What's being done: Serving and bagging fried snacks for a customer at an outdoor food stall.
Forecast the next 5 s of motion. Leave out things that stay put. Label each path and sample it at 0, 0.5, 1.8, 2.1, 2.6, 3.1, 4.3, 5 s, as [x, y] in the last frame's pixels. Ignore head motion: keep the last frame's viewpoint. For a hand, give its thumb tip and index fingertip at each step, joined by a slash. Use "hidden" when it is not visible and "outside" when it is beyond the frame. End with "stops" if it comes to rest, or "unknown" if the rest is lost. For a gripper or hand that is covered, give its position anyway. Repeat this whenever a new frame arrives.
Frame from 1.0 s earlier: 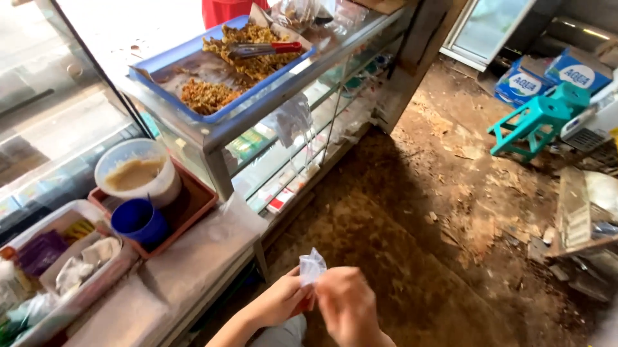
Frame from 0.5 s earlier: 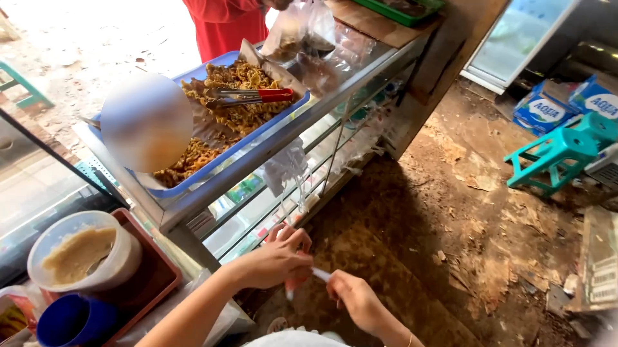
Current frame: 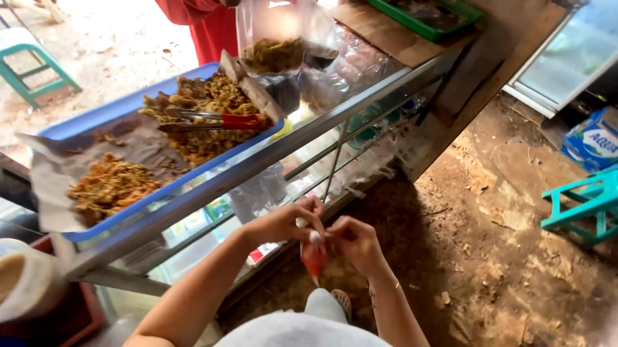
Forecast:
small plastic bag of red sauce: [314, 254] [344, 169] [307, 79] [304, 82] [312, 55] outside hidden hidden
left hand: [317, 239]/[322, 234] [335, 172]/[338, 168] [305, 77]/[296, 69] [298, 74]/[289, 62] [305, 57]/[306, 59] [306, 55]/[285, 42] [316, 315]/[281, 320] outside
right hand: [329, 237]/[332, 242] [351, 169]/[352, 157] [312, 76]/[308, 62] [304, 70]/[303, 60] [304, 32]/[306, 26] outside [253, 300]/[217, 323] outside

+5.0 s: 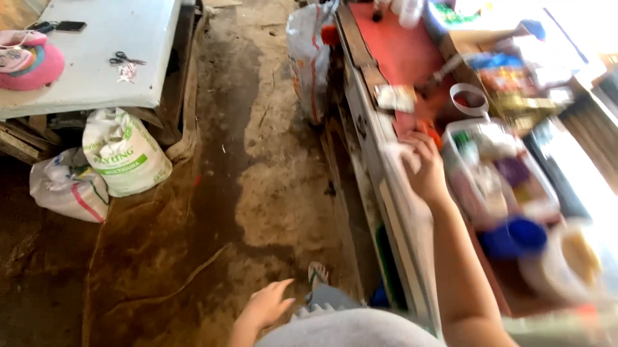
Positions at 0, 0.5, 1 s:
folded banknote: [395, 97] [395, 75] [347, 35]
left hand: [292, 303]/[290, 283] [317, 235]/[314, 234] [286, 238]/[283, 240]
right hand: [400, 160]/[403, 143] [391, 81]/[389, 59] [345, 37]/[345, 31]

